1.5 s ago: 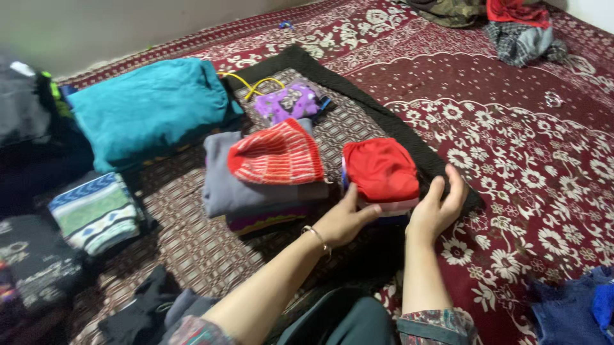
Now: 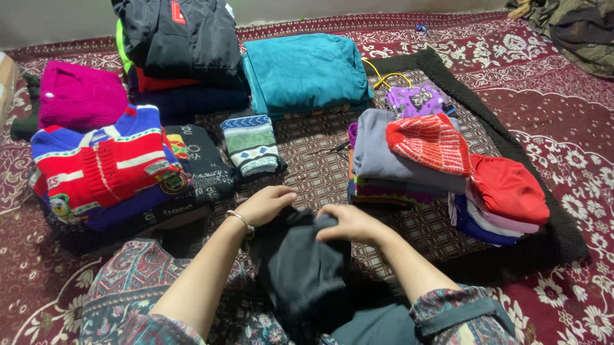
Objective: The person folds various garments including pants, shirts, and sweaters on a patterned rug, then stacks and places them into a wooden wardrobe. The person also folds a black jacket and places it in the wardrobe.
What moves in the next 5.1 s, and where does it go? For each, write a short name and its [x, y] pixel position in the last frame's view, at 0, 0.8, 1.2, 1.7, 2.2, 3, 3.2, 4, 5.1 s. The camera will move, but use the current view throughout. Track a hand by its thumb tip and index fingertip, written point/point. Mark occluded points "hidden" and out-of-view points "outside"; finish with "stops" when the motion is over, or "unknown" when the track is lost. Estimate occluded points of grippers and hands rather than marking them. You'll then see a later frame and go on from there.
red and white knit beanie: [430, 143] [430, 143] [430, 143] [430, 143] [430, 143] [422, 137] [429, 132] [554, 253] [554, 253]
dark grey folded pants: [302, 264] [298, 248] [344, 163] [280, 167] [323, 186] [292, 168] [290, 165] [444, 115] [427, 126]
left hand: [296, 196]/[295, 193] [297, 200]/[298, 181] [263, 148]/[267, 148] [246, 166]/[283, 152] [332, 217]/[307, 155] [262, 170]/[283, 164] [252, 164]/[281, 162] [384, 86]/[408, 99] [403, 149]/[400, 121]
right hand: [319, 238]/[318, 220] [313, 243]/[307, 219] [366, 182]/[367, 158] [293, 229]/[294, 207] [369, 174]/[320, 171] [406, 159]/[404, 156] [442, 158]/[440, 152] [471, 136]/[491, 111] [432, 139]/[430, 128]

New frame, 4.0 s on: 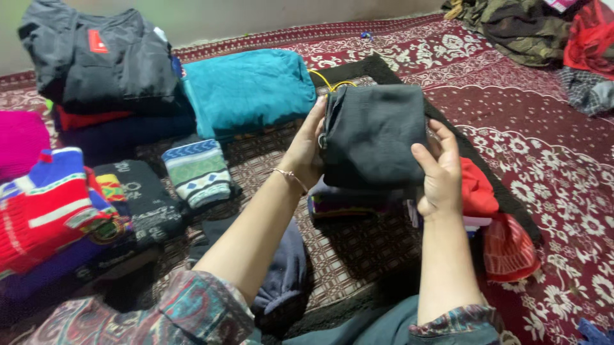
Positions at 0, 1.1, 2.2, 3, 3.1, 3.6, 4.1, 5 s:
dark grey folded pants: [374, 136] [361, 150] [360, 185] stops
purple-grey folded pants: [283, 268] [283, 268] [275, 271] [295, 169] [303, 165] [362, 147] [358, 143] [314, 170]
olive green folded pants: [218, 257] [218, 257] [218, 257] [218, 257] [218, 257] [258, 252] [263, 141] [363, 130]
left hand: [322, 105]/[350, 114] [353, 164]/[347, 136] [266, 263]/[258, 249] [280, 226]/[281, 204] [255, 201]/[260, 197] [256, 243]/[244, 225] [257, 151]/[251, 134] [370, 141]/[375, 124]
right hand: [412, 147]/[428, 120] [379, 151]/[377, 140] [287, 234]/[280, 223] [304, 185]/[295, 173] [322, 175]/[310, 161] [375, 173]/[359, 135] [360, 176]/[345, 134] [353, 190]/[360, 182]

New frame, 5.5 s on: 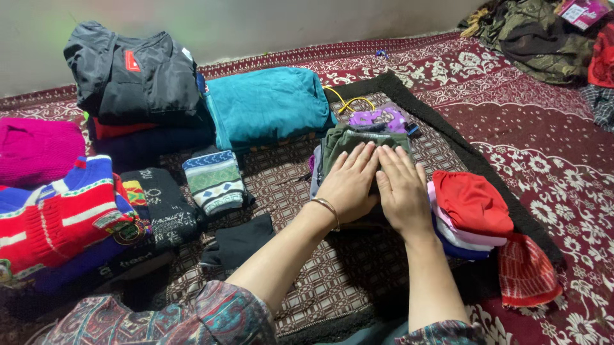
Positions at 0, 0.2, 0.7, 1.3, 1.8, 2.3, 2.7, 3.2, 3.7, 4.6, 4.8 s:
black printed folded garment: [240, 244] [240, 244] [250, 268] [246, 267] [248, 240] [249, 237] [247, 232] [241, 231] [231, 230] [264, 243] [264, 243]
left hand: [376, 192]/[377, 149] [365, 200]/[363, 147] [258, 236]/[261, 219] [251, 251]/[252, 244] [230, 203]/[242, 199] [241, 209]/[261, 205] [256, 227]/[262, 211] [238, 218]/[255, 206] [219, 199]/[252, 201] [287, 260]/[278, 200] [255, 218]/[274, 208]
right hand: [379, 173]/[379, 150] [387, 167]/[389, 145] [293, 226]/[283, 211] [292, 253]/[288, 233] [284, 229]/[277, 218] [280, 237]/[274, 218] [287, 232]/[281, 211] [284, 233]/[278, 225] [278, 247]/[272, 243] [309, 205]/[307, 197] [307, 206]/[305, 196]

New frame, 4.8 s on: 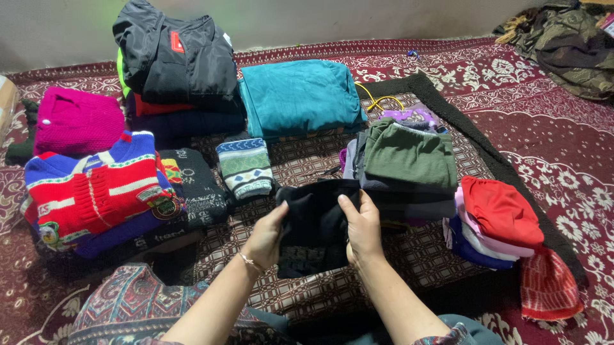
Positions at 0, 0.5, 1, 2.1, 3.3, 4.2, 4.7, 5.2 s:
black printed folded garment: [317, 225] [295, 222] [388, 142] [410, 145] [412, 142] [416, 142] [412, 140] [405, 144]
left hand: [288, 203]/[304, 196] [253, 183]/[283, 187] [371, 123]/[372, 111] [419, 148]/[420, 122] [422, 163]/[421, 134] [422, 162]/[420, 132] [411, 170]/[410, 141] [404, 178]/[402, 152]
right hand: [341, 196]/[339, 186] [312, 218]/[313, 198] [424, 145]/[445, 98] [428, 153]/[425, 135] [433, 159]/[429, 143] [441, 156]/[438, 141] [419, 165]/[420, 144] [410, 172]/[411, 153]

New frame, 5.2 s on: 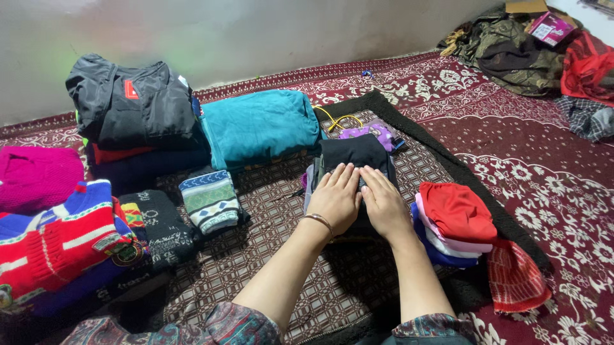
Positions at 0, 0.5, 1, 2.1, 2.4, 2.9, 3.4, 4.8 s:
left hand: [360, 194]/[356, 169] [361, 189]/[358, 161] [325, 182]/[320, 156] [351, 195]/[347, 165] [358, 208]/[356, 171] [354, 211]/[356, 173] [347, 204]/[353, 173] [344, 208]/[353, 176]
right hand: [365, 187]/[364, 169] [368, 185]/[367, 165] [388, 179]/[385, 159] [367, 188]/[367, 165] [363, 192]/[362, 169] [363, 190]/[363, 169] [362, 190]/[361, 171] [363, 194]/[361, 175]

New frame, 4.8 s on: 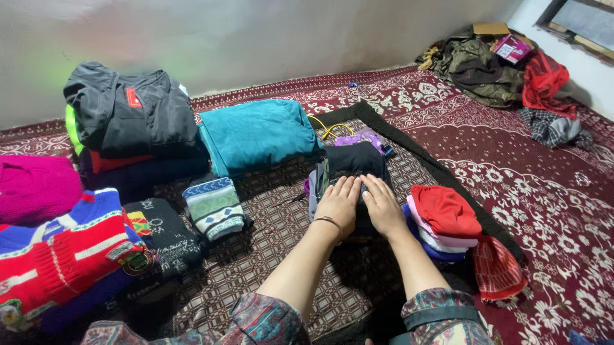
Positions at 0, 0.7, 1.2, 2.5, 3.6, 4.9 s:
black printed folded garment: [356, 170] [351, 170] [350, 169] [355, 160] [354, 147] [352, 166]
stack of light grey and multicolored clothes: [360, 233] [360, 233] [360, 233] [360, 233] [360, 233] [351, 213]
left hand: [349, 207]/[356, 177] [345, 208]/[351, 177] [346, 207]/[350, 178] [351, 207]/[356, 167] [356, 164]/[342, 146] [314, 254]/[327, 248]
right hand: [366, 193]/[363, 176] [362, 196]/[360, 179] [361, 196]/[359, 179] [366, 188]/[369, 164] [356, 159]/[351, 139] [365, 150]/[357, 145]

